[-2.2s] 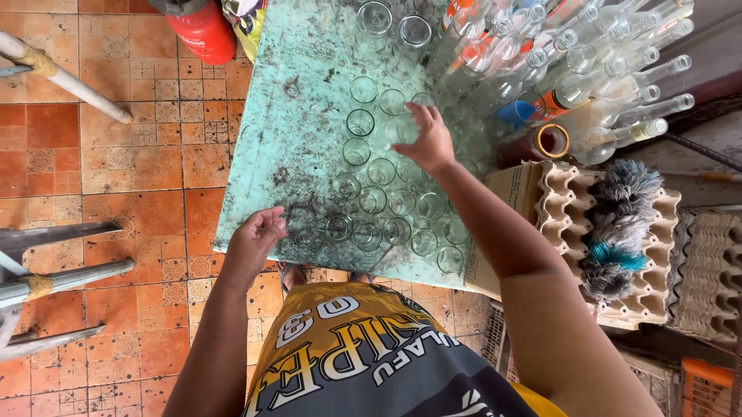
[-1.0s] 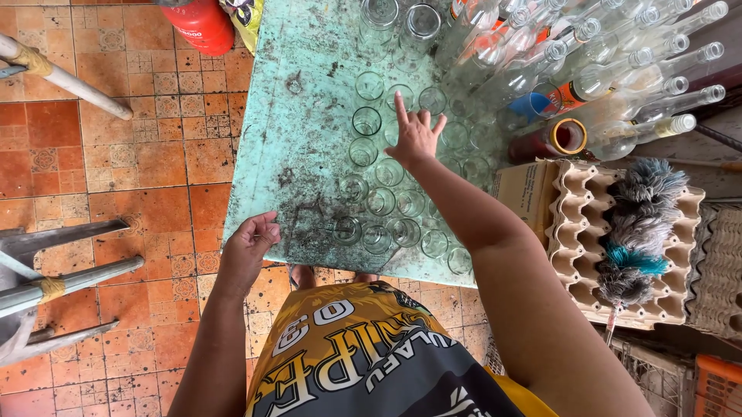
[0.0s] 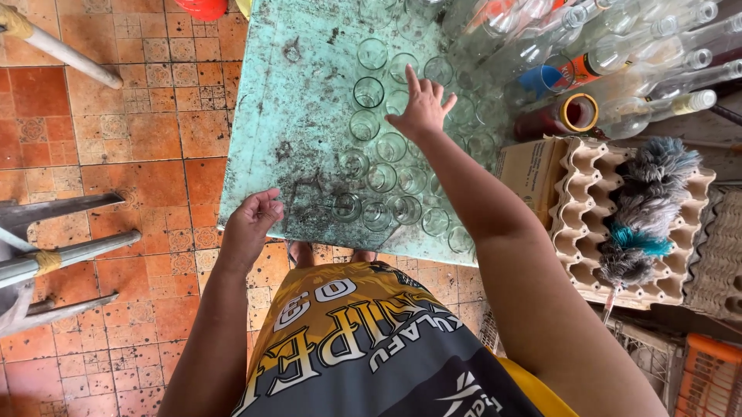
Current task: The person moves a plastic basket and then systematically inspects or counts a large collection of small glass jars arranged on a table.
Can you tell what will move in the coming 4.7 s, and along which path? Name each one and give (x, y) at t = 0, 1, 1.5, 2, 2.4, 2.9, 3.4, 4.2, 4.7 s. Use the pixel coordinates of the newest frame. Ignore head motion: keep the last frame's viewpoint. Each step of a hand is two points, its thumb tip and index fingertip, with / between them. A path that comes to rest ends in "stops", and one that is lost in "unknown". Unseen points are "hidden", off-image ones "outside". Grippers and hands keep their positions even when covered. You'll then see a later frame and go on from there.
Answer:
left hand: (280, 207)/(280, 198) (351, 166)/(329, 170) (334, 168)/(328, 184) (330, 147)/(318, 170) (361, 121)/(337, 130) (352, 131)/(335, 140) (361, 93)/(339, 94) (391, 78)/(388, 81) (382, 65)/(386, 58)
right hand: (385, 118)/(409, 65) (420, 265)/(425, 248) (408, 281)/(419, 266) (409, 272)/(420, 255) (495, 252)/(515, 238) (533, 248)/(541, 244) (539, 245)/(542, 246) stops

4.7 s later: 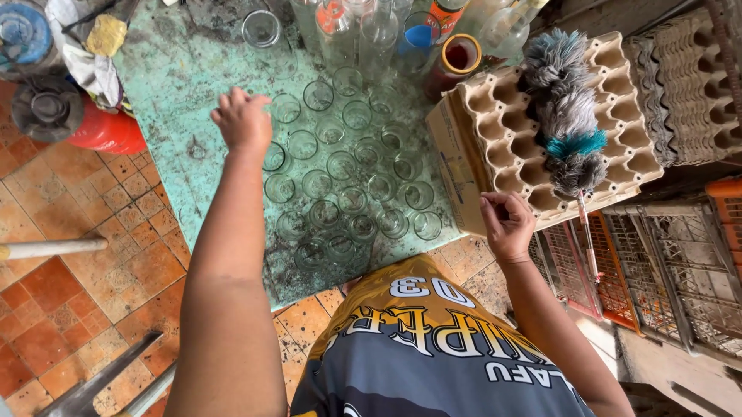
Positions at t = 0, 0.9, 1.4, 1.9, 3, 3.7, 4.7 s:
small clear glass jar: (427, 226) (427, 226) (427, 226) (425, 221) (196, 169) (217, 122) (211, 137)
left hand: (266, 115)/(265, 107) (236, 258)/(238, 250) (377, 291)/(380, 276) (428, 246)/(423, 229) (220, 185)/(221, 183) (230, 139)/(231, 138) (310, 282)/(310, 270)

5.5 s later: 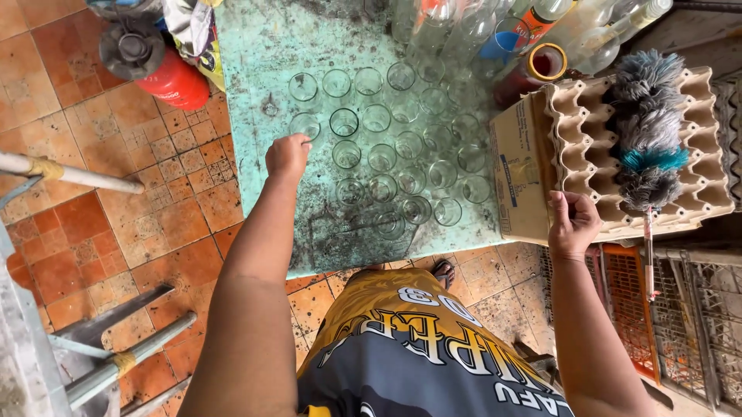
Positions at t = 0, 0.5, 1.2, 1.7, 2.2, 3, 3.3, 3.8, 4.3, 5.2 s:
small clear glass jar: (390, 225) (390, 225) (390, 225) (345, 247) (309, 164) (312, 152) stops
small clear glass jar: (416, 210) (416, 210) (416, 210) (416, 210) (416, 210) (416, 210) (408, 217) (306, 204) (317, 189) (316, 187)
left hand: (308, 147)/(309, 142) (313, 140)/(313, 136) (370, 238)/(377, 217) (338, 262)/(341, 261) (311, 180)/(312, 175) (392, 230)/(399, 211) (404, 239)/(406, 234) (312, 224)/(311, 219) (323, 205)/(320, 200) (358, 213)/(358, 210)

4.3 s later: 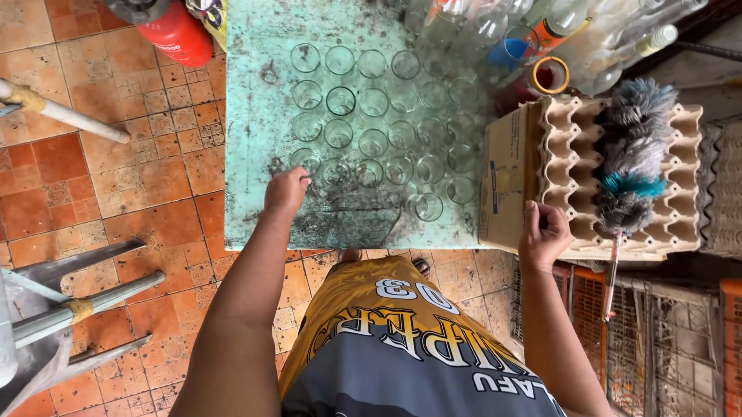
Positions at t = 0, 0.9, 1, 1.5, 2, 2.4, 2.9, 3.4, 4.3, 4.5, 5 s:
small clear glass jar: (428, 207) (428, 207) (428, 207) (427, 206) (286, 217) (247, 86) (269, 51) stops
small clear glass jar: (460, 190) (460, 190) (460, 190) (460, 190) (460, 190) (460, 190) (460, 190) (460, 190) (460, 190) (460, 190) (440, 192)
left hand: (308, 180)/(307, 175) (342, 194)/(343, 191) (345, 199)/(346, 198) (419, 215)/(417, 214) (277, 230)/(282, 228) (249, 103)/(249, 99) (268, 69)/(273, 67) (295, 49)/(289, 53) (446, 212)/(462, 190) (444, 216)/(458, 199) (455, 210)/(441, 225)

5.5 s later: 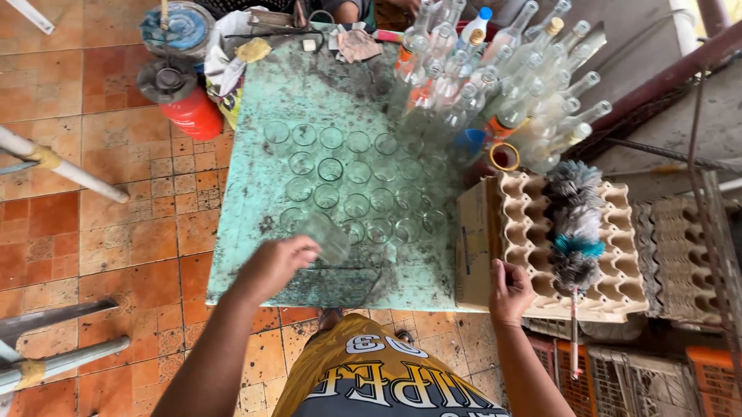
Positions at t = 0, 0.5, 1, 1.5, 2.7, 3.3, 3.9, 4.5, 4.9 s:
small clear glass jar: (326, 237) (223, 166) (252, 170) (271, 164) stops
small clear glass jar: (432, 221) (432, 221) (432, 221) (432, 221) (432, 221) (432, 221) (432, 226) (311, 189) (248, 200)
left hand: (309, 260)/(316, 254) (225, 188)/(230, 182) (252, 187)/(257, 185) (266, 178)/(273, 177) (264, 185)/(267, 180) (387, 274)/(390, 272) (437, 245)/(435, 245) (305, 211)/(304, 209) (256, 213)/(255, 209)
right hand: (497, 261)/(496, 267) (513, 257)/(500, 262) (512, 255)/(501, 262) (512, 257)/(502, 263) (503, 259)/(499, 264) (496, 271)/(492, 279) (495, 269)/(492, 278) (495, 267)/(490, 273) (504, 263)/(497, 272)

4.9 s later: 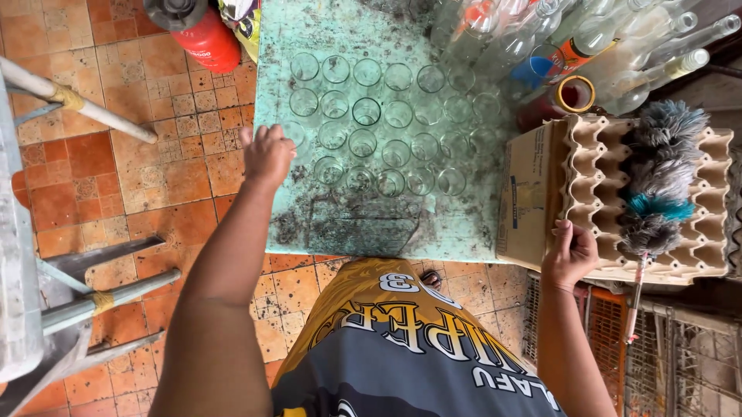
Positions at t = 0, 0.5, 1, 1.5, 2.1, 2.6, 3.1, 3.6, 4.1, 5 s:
small clear glass jar: (282, 144) (302, 142) stops
small clear glass jar: (481, 142) (481, 142) (481, 142) (480, 135) (305, 163) (288, 177) (294, 173) stops
small clear glass jar: (486, 108) (486, 108) (486, 108) (486, 108) (486, 108) (486, 108) (486, 108) (486, 108) (486, 108) (512, 105)
left hand: (291, 158)/(290, 153) (305, 159)/(301, 156) (418, 134)/(418, 127) (487, 158)/(483, 158) (305, 171)/(301, 168) (294, 194)/(289, 193) (302, 191)/(297, 185) (294, 159)/(292, 150) (480, 134)/(479, 124) (510, 111)/(499, 110)
right hand: (568, 219)/(558, 228) (571, 222)/(560, 228) (556, 222)/(550, 227) stops

